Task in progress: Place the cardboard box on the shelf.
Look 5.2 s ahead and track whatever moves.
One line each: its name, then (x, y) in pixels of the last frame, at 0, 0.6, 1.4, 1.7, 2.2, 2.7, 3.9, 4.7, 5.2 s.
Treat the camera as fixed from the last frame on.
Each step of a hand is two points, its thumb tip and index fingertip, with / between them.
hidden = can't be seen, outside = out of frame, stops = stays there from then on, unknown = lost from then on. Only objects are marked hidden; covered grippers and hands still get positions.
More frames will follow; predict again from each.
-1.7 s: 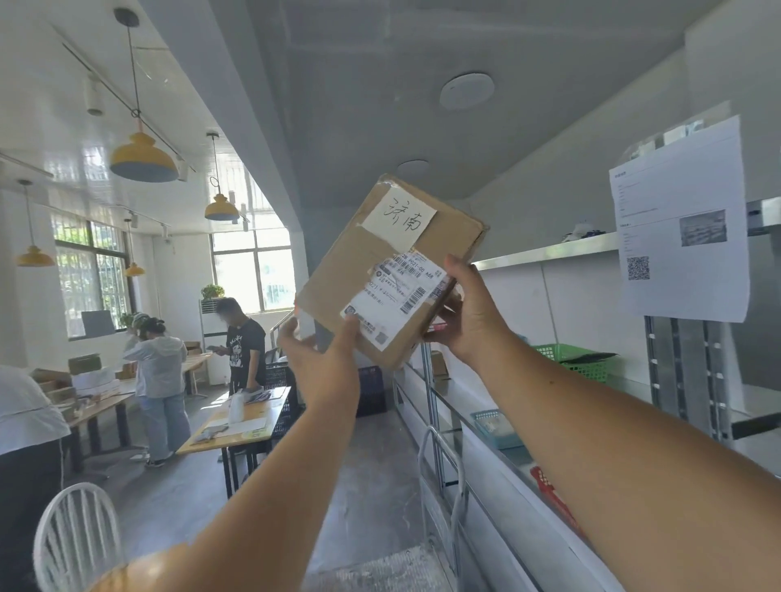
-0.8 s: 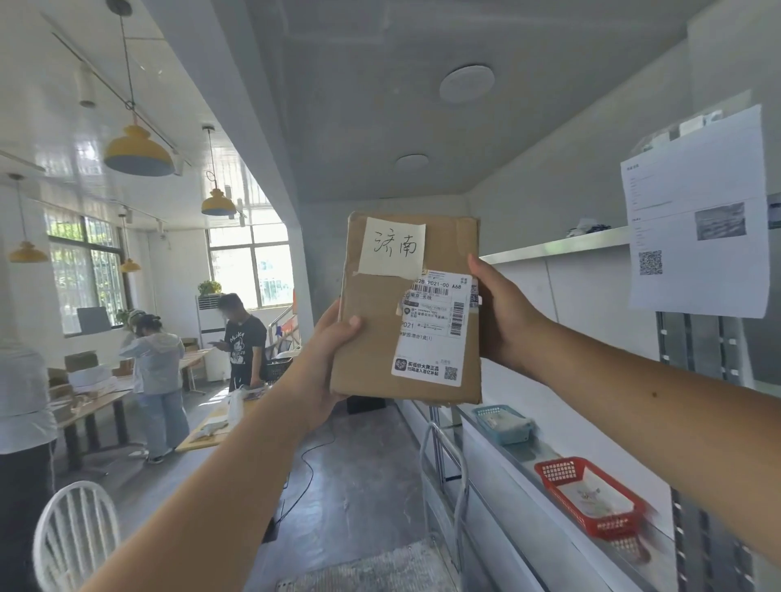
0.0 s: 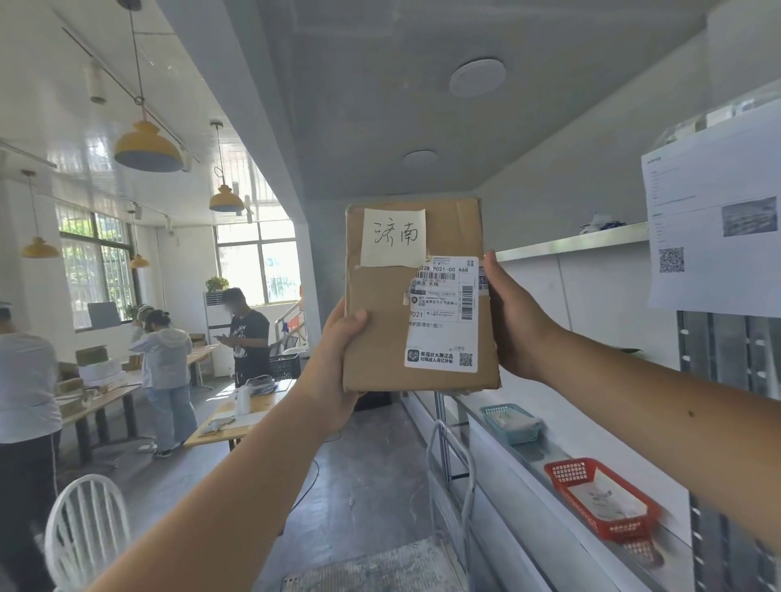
cardboard box with 济南 note and shipping label: (420, 294) (414, 313) (511, 348) (631, 360) outside outside hidden hidden hidden
left hand: (372, 314)/(382, 299) (366, 317)/(366, 308) (439, 341)/(479, 348) (565, 348)/(571, 344) outside outside unknown
right hand: (483, 252)/(441, 279) (477, 268)/(426, 293) (591, 309)/(540, 322) (741, 313)/(669, 326) outside unknown

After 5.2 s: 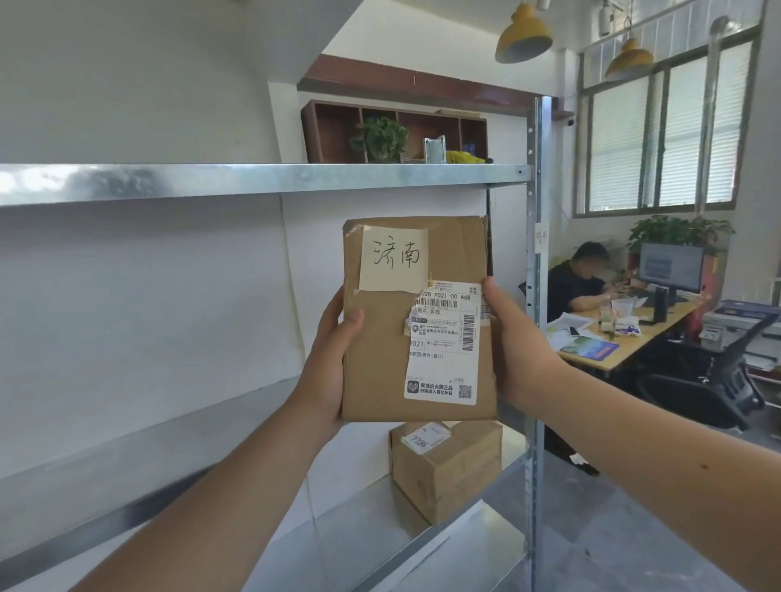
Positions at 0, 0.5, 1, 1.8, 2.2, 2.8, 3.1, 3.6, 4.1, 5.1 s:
cardboard box with 济南 note and shipping label: (417, 320) (525, 301) (528, 292) (548, 277) (548, 280) (495, 305) (488, 313) (489, 314) (484, 315) (464, 305)
left hand: (365, 308)/(365, 288) (488, 297)/(467, 284) (507, 283)/(481, 276) (539, 270)/(510, 260) (542, 271)/(524, 262) (466, 294)/(479, 298) (468, 307)/(468, 311) (456, 295)/(454, 310) (451, 291)/(419, 297) (437, 318)/(428, 297)
right hand: (477, 280)/(448, 303) (568, 260)/(532, 284) (558, 256)/(533, 272) (571, 248)/(539, 267) (564, 259)/(534, 277) (512, 293)/(500, 304) (507, 289)/(494, 315) (505, 284)/(497, 314) (500, 302)/(492, 319) (501, 326)/(497, 287)

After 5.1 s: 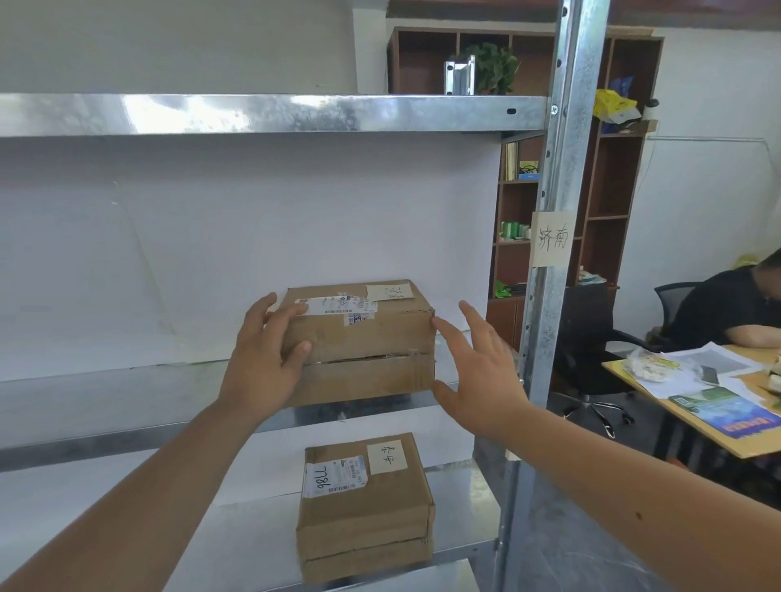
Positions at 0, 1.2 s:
left hand: (305, 344)/(304, 309) (380, 355)/(325, 305)

